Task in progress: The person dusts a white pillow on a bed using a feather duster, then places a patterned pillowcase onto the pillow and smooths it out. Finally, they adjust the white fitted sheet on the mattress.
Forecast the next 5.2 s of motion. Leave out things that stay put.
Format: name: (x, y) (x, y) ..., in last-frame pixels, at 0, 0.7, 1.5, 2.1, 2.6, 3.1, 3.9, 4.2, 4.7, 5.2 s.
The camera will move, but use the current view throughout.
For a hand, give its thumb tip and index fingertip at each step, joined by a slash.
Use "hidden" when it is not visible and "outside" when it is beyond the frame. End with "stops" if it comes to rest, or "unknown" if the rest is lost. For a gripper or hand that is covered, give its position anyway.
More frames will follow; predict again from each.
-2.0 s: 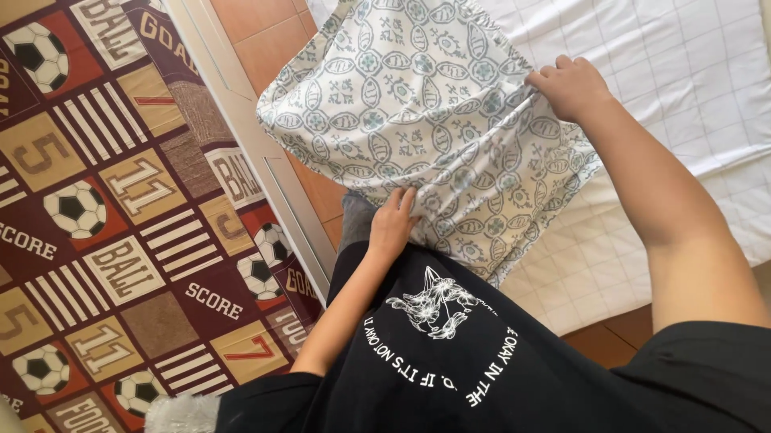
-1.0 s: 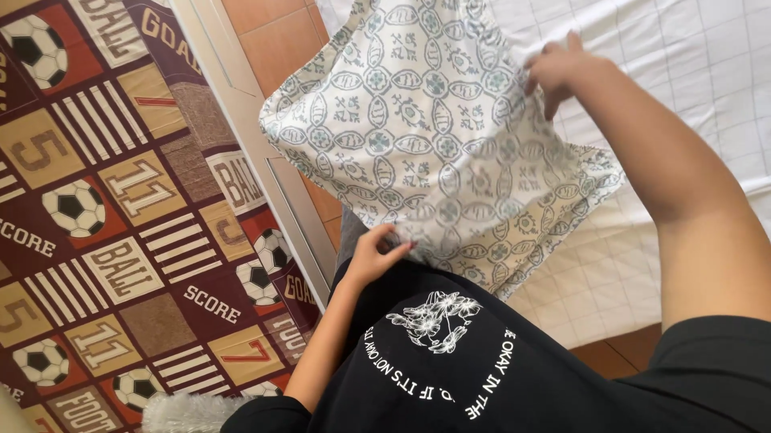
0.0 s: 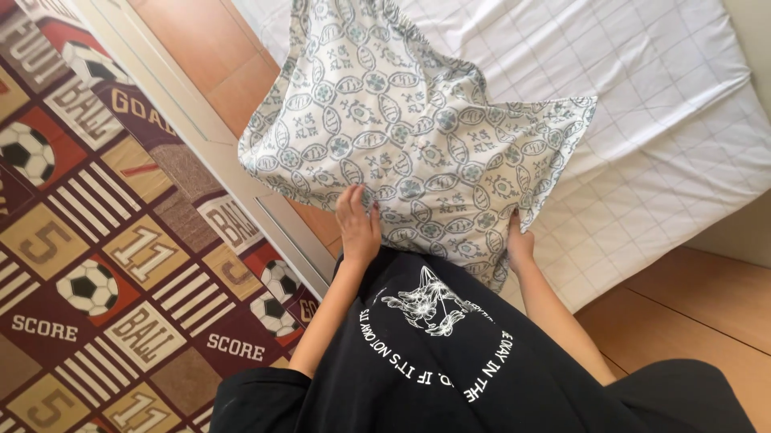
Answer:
pillow in patterned quilted pillowcase: (404, 138) (319, 147) (110, 27) outside outside outside outside outside outside outside
left hand: (372, 208)/(358, 188) (260, 301)/(202, 200) (15, 49)/(9, 37) outside outside outside outside outside outside outside
right hand: (516, 211)/(508, 220) (363, 129)/(352, 140) outside outside outside outside outside outside outside outside

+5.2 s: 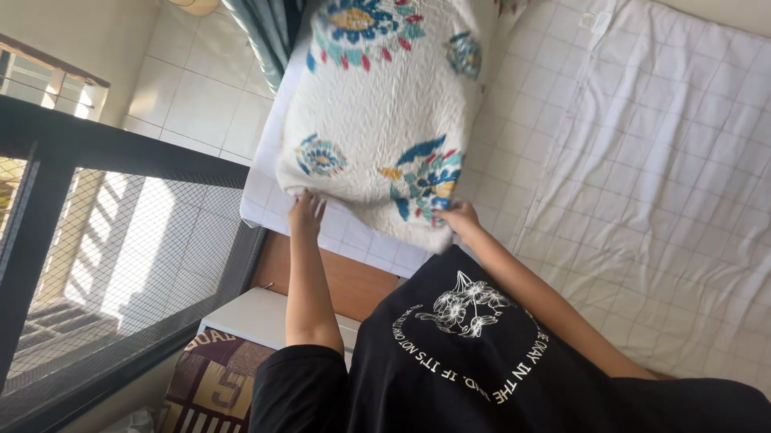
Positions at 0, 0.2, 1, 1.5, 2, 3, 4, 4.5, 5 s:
pillow in patterned quilted pillowcase: (385, 108) (386, 110) (391, 99) outside stops
white grid-patterned pillowcase: (663, 180) (663, 180) (663, 180) (663, 180) (652, 238) (639, 242) (691, 225) (650, 263) (674, 260)
left hand: (306, 190)/(305, 187) (306, 216)/(312, 216) (294, 230)/(261, 239) (423, 280)/(404, 268) (500, 296)/(484, 287) (517, 275)/(509, 287) (543, 261)/(531, 255) (549, 285)/(525, 284) (708, 270)/(683, 265)
right hand: (434, 212)/(444, 207) (449, 238)/(459, 227) (444, 268)/(446, 268) (505, 303)/(504, 303) (630, 337)/(626, 337) outside outside outside outside

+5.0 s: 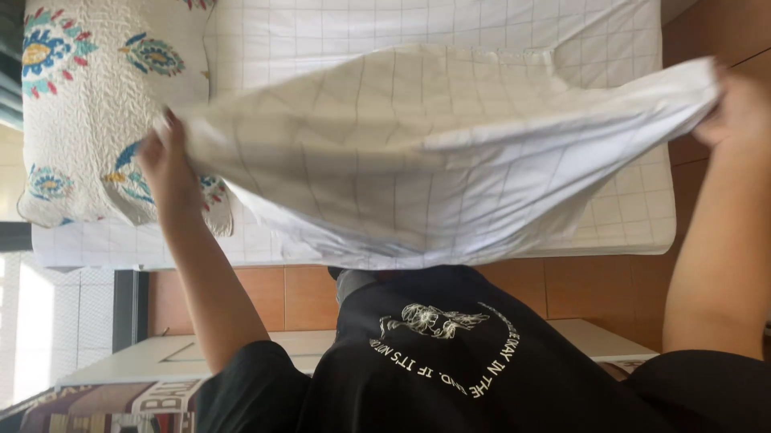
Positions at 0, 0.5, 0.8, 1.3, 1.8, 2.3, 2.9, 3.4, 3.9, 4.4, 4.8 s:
white grid-patterned pillowcase: (422, 150) (397, 90) (424, 192) (416, 194) (422, 52) (417, 189) (415, 117) (416, 142) (405, 177) (398, 177) (398, 182)
left hand: (169, 117)/(185, 125) (33, 105)/(47, 81) (229, 289)/(223, 293) (263, 171)/(251, 177) (171, 147)/(175, 146) (272, 295)/(277, 295) (136, 122)/(140, 134) (169, 243)/(173, 254) (328, 298)/(326, 309) (387, 269)/(385, 277) (402, 274)/(407, 275)
right hand: (722, 64)/(691, 67) (761, 75)/(741, 56) (639, 233)/(629, 232) (561, 156)/(578, 157) (668, 80)/(674, 74) (566, 278)/(569, 284) (706, 80)/(697, 82) (686, 199)/(682, 197) (553, 279)/(568, 273) (430, 129)/(432, 107) (403, 110)/(411, 88)

